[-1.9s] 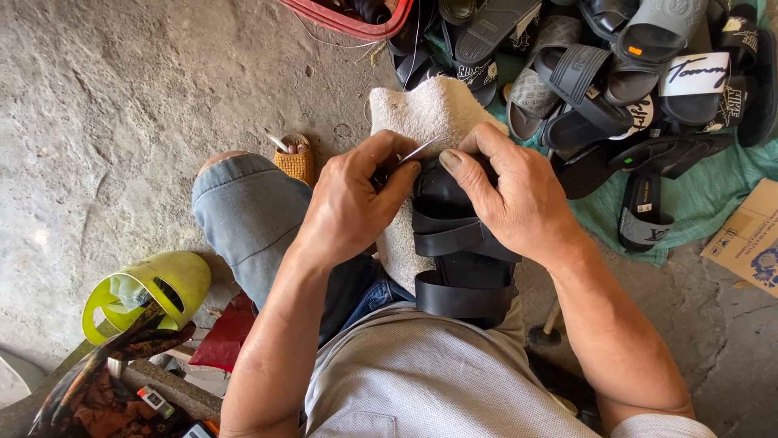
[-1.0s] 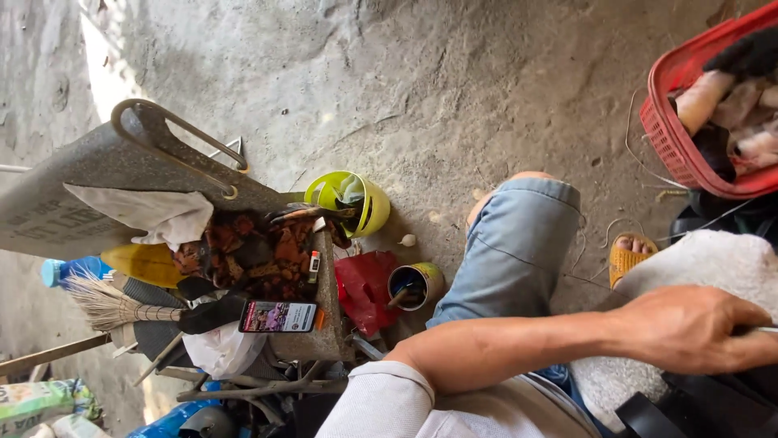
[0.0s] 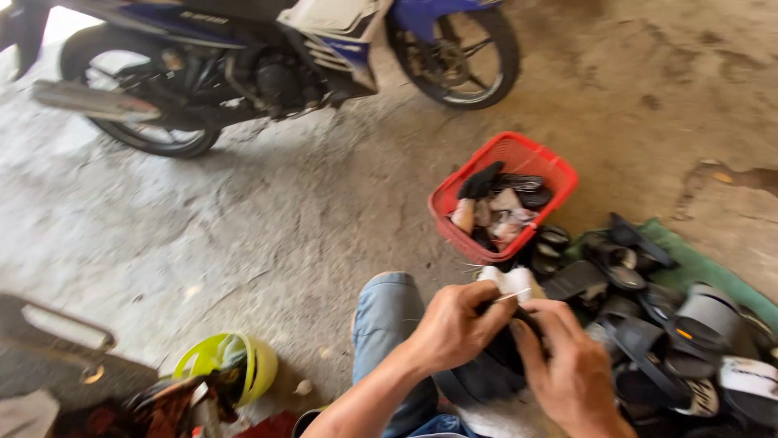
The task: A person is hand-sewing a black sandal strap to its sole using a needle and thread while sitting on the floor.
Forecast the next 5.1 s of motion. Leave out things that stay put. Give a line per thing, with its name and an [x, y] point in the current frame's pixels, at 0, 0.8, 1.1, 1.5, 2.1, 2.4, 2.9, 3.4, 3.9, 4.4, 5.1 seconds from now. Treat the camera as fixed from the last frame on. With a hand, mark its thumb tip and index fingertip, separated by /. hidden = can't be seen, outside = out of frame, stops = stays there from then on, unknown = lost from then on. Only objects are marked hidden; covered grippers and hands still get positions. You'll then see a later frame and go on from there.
black strapped sandal: [486, 363] [484, 343] [477, 336] [474, 327] [463, 322] [463, 320] [464, 322] [458, 328] [461, 320] [462, 323] [488, 346]
metal sewing awl needle: [508, 297] [481, 322] [482, 348] [478, 320] [472, 335] [478, 342] [481, 349] [415, 337] [473, 342] [406, 319] [453, 331]
thin black thread: hidden hidden hidden hidden hidden hidden hidden [466, 334] [456, 330] [445, 326] [369, 311]
left hand: [508, 308]/[494, 317] [482, 333]/[470, 340] [482, 351]/[473, 356] [483, 325]/[463, 346] [470, 333]/[470, 335] [477, 337]/[466, 347] [479, 345]/[475, 340] [416, 342]/[420, 332] [475, 331]/[480, 321] [399, 324]/[398, 324] [287, 313]/[270, 303]
right hand: [520, 333]/[523, 313] [502, 343]/[503, 338] [502, 340]/[501, 336] [491, 329]/[496, 344] [485, 328]/[494, 346] [484, 326]/[491, 338] [490, 328]/[496, 344] [482, 338]/[489, 334] [482, 332]/[485, 337] [485, 330]/[487, 337] [519, 361]/[518, 341]

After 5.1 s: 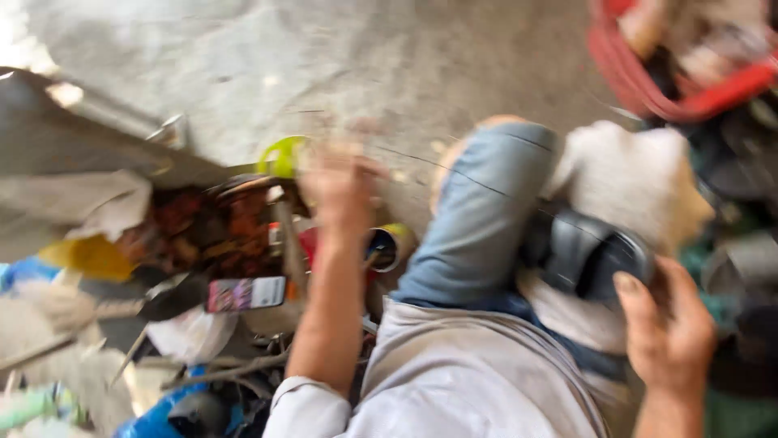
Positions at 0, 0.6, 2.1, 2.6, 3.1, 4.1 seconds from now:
black strapped sandal: [590, 255] [609, 250] [581, 238] [576, 236] [569, 224] [586, 233]
metal sewing awl needle: [562, 242] [609, 265] [627, 259] [623, 256] [605, 247] hidden
thin black thread: [450, 170] [472, 186] stops
left hand: [352, 154]/[334, 134] [579, 259]/[588, 245] [566, 273]/[615, 259] [562, 271]/[612, 256] [544, 263]/[594, 239] [508, 251]/[565, 235]
right hand: [626, 288]/[636, 264] [674, 250]/[674, 251] [640, 281]/[623, 293] [634, 278]/[618, 292] [596, 261]/[610, 278] [586, 255]/[605, 239]

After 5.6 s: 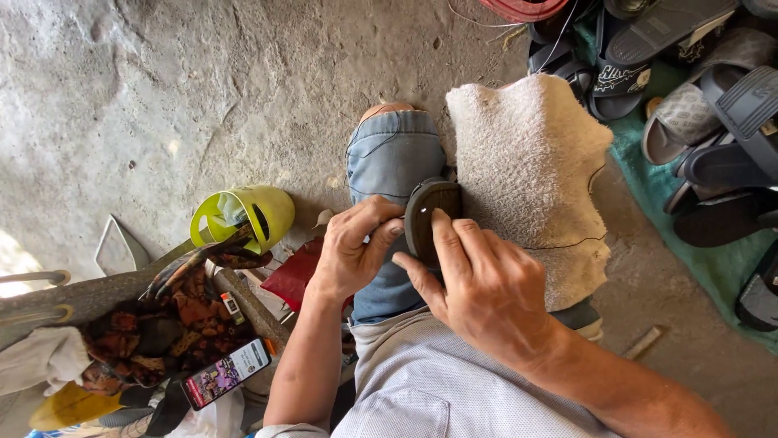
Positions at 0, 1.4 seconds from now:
black strapped sandal: [432, 219] [473, 220]
metal sewing awl needle: [402, 220] [452, 222]
left hand: [406, 227]/[405, 218] [430, 241]/[451, 221]
right hand: [403, 255]/[439, 209] [486, 239]/[496, 212]

